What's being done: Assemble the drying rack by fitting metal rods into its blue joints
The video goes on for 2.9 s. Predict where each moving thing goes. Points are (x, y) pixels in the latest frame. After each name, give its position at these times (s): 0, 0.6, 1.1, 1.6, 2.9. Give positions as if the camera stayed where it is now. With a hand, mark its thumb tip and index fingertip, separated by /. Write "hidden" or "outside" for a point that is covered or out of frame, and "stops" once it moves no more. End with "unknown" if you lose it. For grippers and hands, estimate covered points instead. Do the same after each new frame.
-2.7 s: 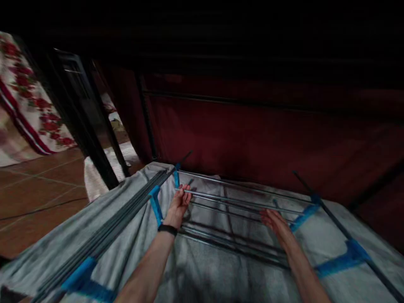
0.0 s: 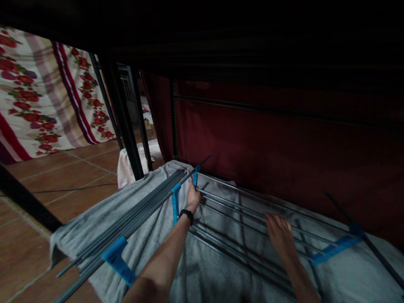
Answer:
silver metal rod: (256, 212) (253, 212) (247, 208) (246, 207) (247, 211)
drying rack frame with blue joints: (243, 254) (239, 253) (234, 250) (232, 250) (237, 253)
right hand: (269, 224)/(263, 215) (277, 234)/(273, 226) (266, 218)/(269, 218) (253, 208)/(253, 208) (289, 228)/(290, 231)

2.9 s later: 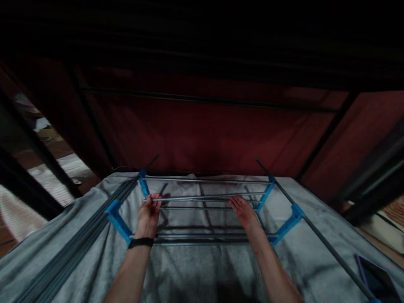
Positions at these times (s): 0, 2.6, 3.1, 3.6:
silver metal rod: (205, 198) (211, 192) (215, 195) (214, 195)
drying rack frame with blue joints: (203, 238) (214, 236) hidden hidden
left hand: (152, 199)/(151, 197) (148, 187)/(149, 188) stops
right hand: (237, 197)/(239, 199) (264, 197)/(266, 197) unknown

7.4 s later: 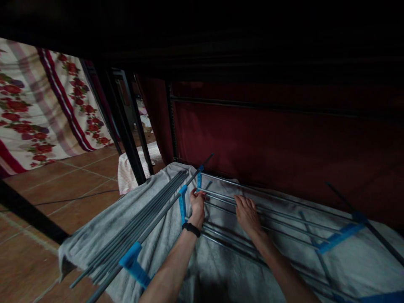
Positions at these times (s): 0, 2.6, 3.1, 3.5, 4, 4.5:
silver metal rod: (259, 208) (251, 202) (260, 204) (261, 206) (264, 208) (264, 208)
left hand: (204, 195)/(197, 188) (202, 187)/(203, 185) (205, 186)/(200, 181) (194, 176)/(200, 180) (190, 173)/(197, 181) (189, 173)/(195, 182)
right hand: (239, 206)/(234, 198) (299, 247)/(288, 233) (265, 212)/(257, 201) (263, 212)/(251, 201) (264, 214)/(251, 204) (229, 202)/(219, 195)

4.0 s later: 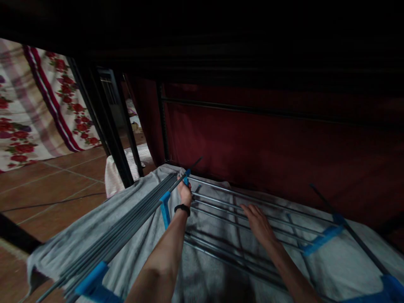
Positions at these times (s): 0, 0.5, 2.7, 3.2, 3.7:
drying rack frame with blue joints: (239, 259) (236, 259) hidden (227, 248) (226, 248)
right hand: (253, 217)/(240, 207) (217, 206)/(208, 198) (186, 189)/(191, 190) (187, 190)/(189, 191) (190, 193)/(189, 191)

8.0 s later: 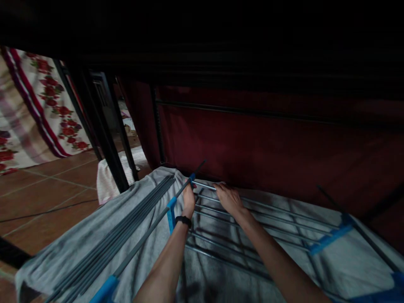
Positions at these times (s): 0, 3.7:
drying rack frame with blue joints: (241, 257) (231, 251)
left hand: (186, 178)/(194, 186) (227, 191)/(225, 190)
right hand: (218, 191)/(212, 185) (319, 218)/(317, 213)

